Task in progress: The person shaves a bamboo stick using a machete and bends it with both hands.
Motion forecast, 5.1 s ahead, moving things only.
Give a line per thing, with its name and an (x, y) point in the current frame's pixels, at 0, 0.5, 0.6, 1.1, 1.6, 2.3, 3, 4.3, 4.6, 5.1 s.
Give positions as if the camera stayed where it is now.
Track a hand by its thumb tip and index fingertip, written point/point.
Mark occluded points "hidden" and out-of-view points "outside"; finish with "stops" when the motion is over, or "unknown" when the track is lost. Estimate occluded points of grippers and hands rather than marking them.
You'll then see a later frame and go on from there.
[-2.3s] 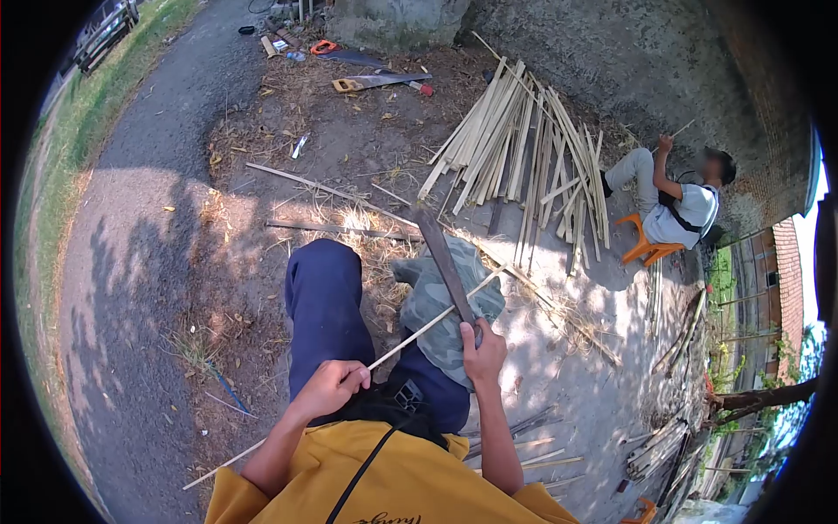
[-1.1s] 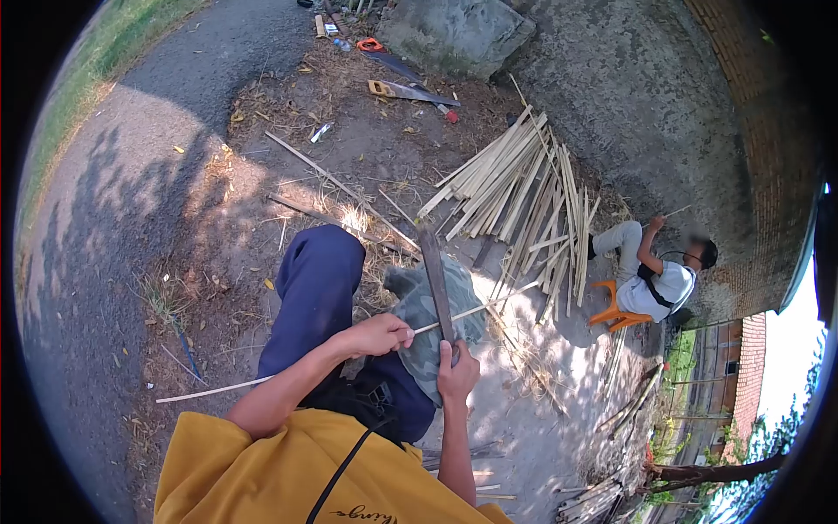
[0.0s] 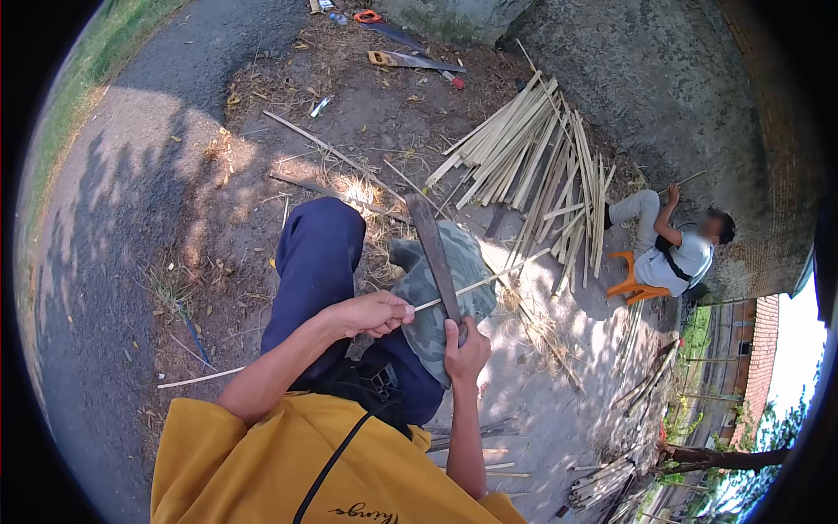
thin bamboo stick: (380, 322) (336, 339) (332, 343) (415, 306) (405, 315) (335, 345) (421, 306) (340, 333) (377, 318) (362, 328)
machete: (437, 263) (456, 261) (464, 257) (427, 268) (430, 265) (449, 258) (434, 263) (448, 255) (442, 260) (435, 259)
left hand: (415, 306)/(403, 321) (347, 333)/(338, 349) (335, 339)/(325, 356) (432, 298)/(423, 312) (414, 311)/(405, 321) (324, 347)/(317, 359) (433, 300)/(428, 305) (334, 337)/(332, 334) (386, 318)/(386, 315) (368, 328)/(371, 326)

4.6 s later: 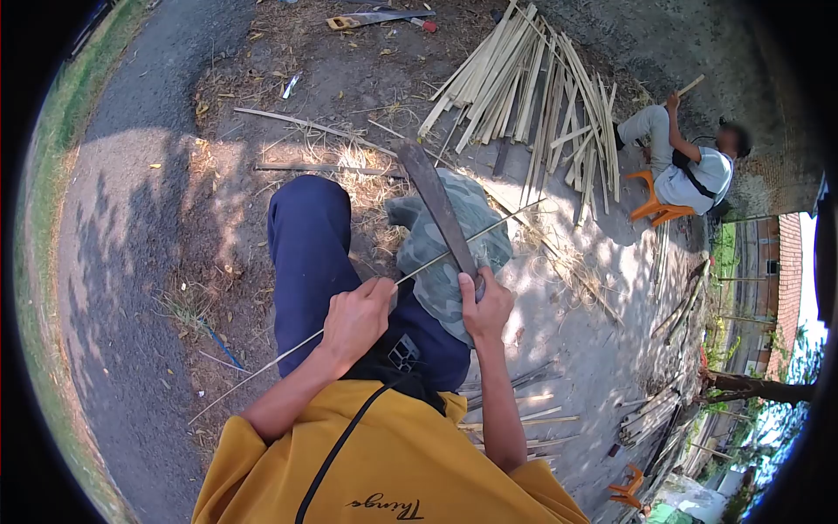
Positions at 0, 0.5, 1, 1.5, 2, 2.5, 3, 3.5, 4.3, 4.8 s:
thin bamboo stick: (380, 292) (365, 306) (362, 307) (330, 323) (251, 336) (314, 178) (287, 137) (364, 95) (435, 84) outside
machete: (441, 212) (434, 213) (434, 213) (440, 210) (482, 211) (547, 273) (485, 315) (494, 287) hidden hidden
left hand: (389, 290)/(388, 286) (373, 305)/(375, 301) (364, 306)/(366, 302) (319, 331)/(320, 328) (233, 344)/(234, 350) (306, 184)/(306, 204) (311, 126)/(309, 129) (364, 93)/(361, 93) (247, 75)/(237, 46) (218, 7)/(207, 3)
right hand: (459, 272)/(475, 270) (458, 274)/(472, 272) (459, 269)/(474, 270) (456, 273)/(472, 272) (484, 273)/(489, 274) (536, 293)/(518, 306) (466, 322)/(463, 335) (497, 280)/(504, 276) (610, 182)/(606, 179) (654, 142)/(660, 139)

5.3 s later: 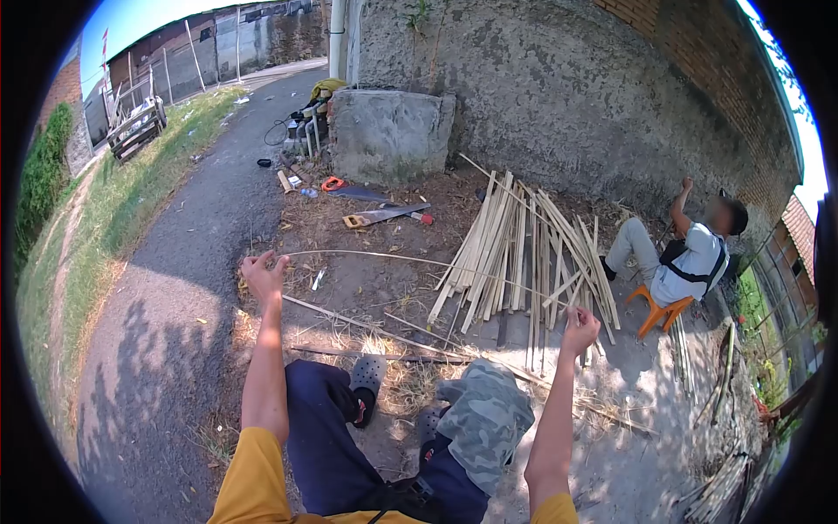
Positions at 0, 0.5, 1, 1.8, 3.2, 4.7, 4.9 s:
thin bamboo stick: (429, 262) (431, 254) (426, 285) (419, 288) (438, 233) (455, 425) (455, 422)
left hand: (287, 255)/(271, 250) (274, 248)/(258, 243) (263, 262)/(256, 252) (241, 252)/(234, 248) (259, 249)/(243, 255) (447, 429)/(450, 444) (450, 423)/(455, 437)
right hand: (570, 305)/(578, 305) (578, 298)/(584, 292) (592, 303)/(598, 297) (587, 327)/(590, 325) (587, 310)/(592, 312) (462, 480)/(476, 486) (462, 480)/(481, 485)

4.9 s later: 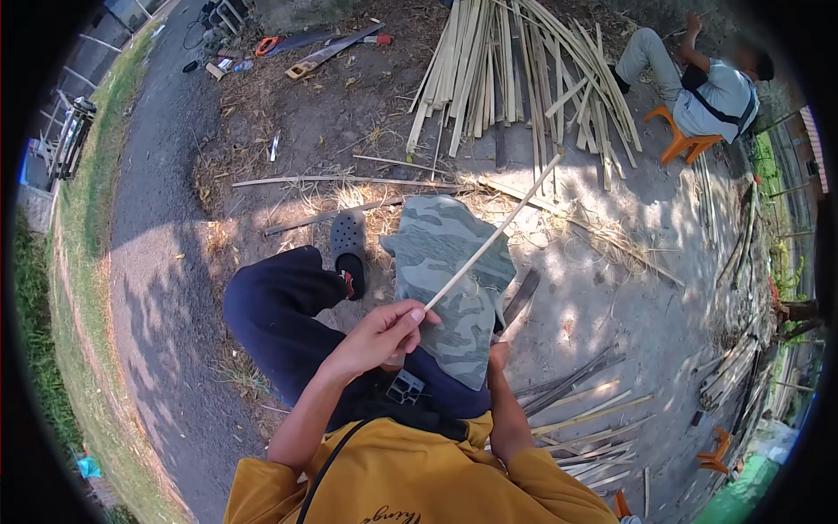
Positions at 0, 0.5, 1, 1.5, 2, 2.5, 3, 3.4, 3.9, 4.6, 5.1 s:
thin bamboo stick: (429, 307) (417, 320) (407, 314) (419, 311) (444, 311) (441, 315) (409, 345) (431, 305) (447, 282) (440, 285) (400, 336)
machete: (519, 304) (520, 302) (523, 310) (583, 290) (402, 299) (390, 309) (413, 294) (397, 306) (393, 264) (390, 266) (404, 254)
left hand: (420, 311)/(434, 327) (415, 333)/(410, 313) (379, 355)/(381, 348) (405, 324)/(416, 326) (424, 330)/(433, 344) (417, 330)/(425, 330) (379, 368)/(380, 381) (404, 325)/(408, 337) (424, 294)/(428, 297) (417, 304)/(417, 316) (376, 358)/(377, 370)
right hand: (477, 337)/(499, 340) (482, 338)/(493, 341) (507, 325)/(504, 335) (565, 331)/(554, 333) (449, 351)/(474, 334) (440, 349)/(471, 333) (450, 339)/(477, 326) (446, 351)/(472, 334) (438, 309)/(470, 301) (432, 309)/(466, 299) (441, 307)/(474, 297)

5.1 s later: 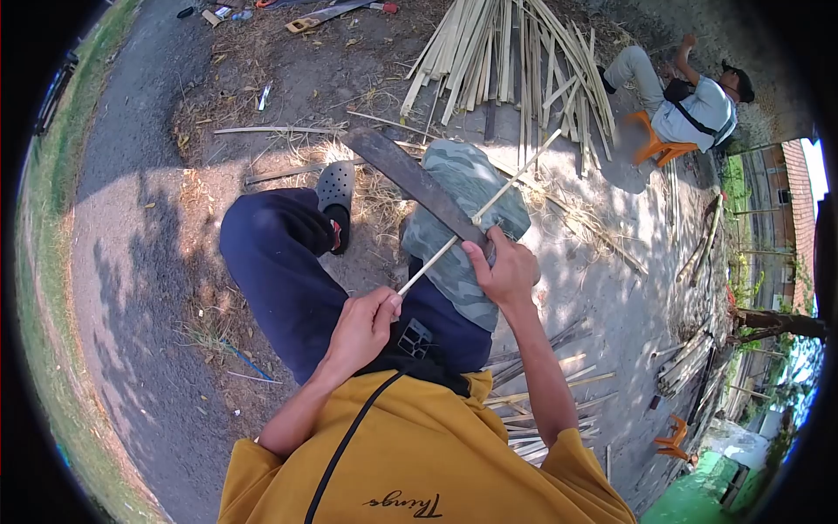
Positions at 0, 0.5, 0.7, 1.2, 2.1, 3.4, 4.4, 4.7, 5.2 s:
thin bamboo stick: (422, 271) (373, 319) (388, 286) (455, 223) (408, 285) (307, 213) (430, 81) (429, 75) outside
machete: (426, 193) (427, 187) (432, 183) (397, 198) (406, 201) (560, 242) (529, 174) (549, 162) (685, 59)
camouflage cloth: (465, 220) (465, 220) (465, 220) (465, 220) (465, 220) (465, 220) (454, 214) (463, 214) (520, 95)
left hand: (396, 294)/(393, 309) (328, 363)/(325, 376) (358, 318)/(356, 329) (437, 238)/(435, 259) (389, 303)/(385, 320) (274, 259)/(262, 281) (464, 122)/(425, 111) (458, 130)/(423, 110) outside
right hand: (462, 245)/(488, 240) (464, 236)/(485, 233) (463, 242)/(479, 237) (447, 246)/(473, 239) (450, 242)/(474, 233) (531, 259)/(528, 273) (492, 235)/(509, 236) (510, 209)/(528, 211) (644, 56)/(658, 71)

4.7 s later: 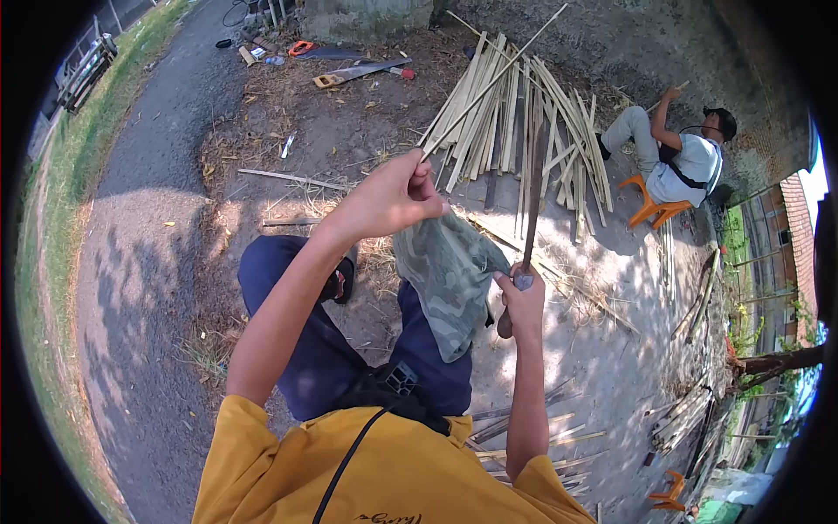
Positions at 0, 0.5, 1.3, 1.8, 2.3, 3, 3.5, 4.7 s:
thin bamboo stick: (426, 156) (419, 61) (400, 286) (389, 189) (419, 221) (400, 251) (401, 226) (447, 275)
machete: (530, 229) (647, 124) (575, 293) (566, 235) (530, 261) (527, 260) (530, 241) (407, 250)
camouflage cloth: (449, 271) (499, 172) (453, 338) (457, 272) (463, 278) (451, 292) (453, 272) (453, 268)
left hand: (446, 201)/(419, 184) (438, 81)/(414, 71) (384, 374)/(356, 333) (423, 197)/(394, 186) (439, 269)/(416, 229) (428, 284)/(407, 264) (431, 234)/(404, 230) (421, 288)/(423, 293)
right hand: (494, 270)/(510, 273) (610, 128)/(623, 140) (550, 370)/(570, 354) (522, 249)/(536, 257) (490, 299)/(509, 301) (494, 306)/(510, 307) (497, 267)/(507, 280) (441, 300)/(461, 299)

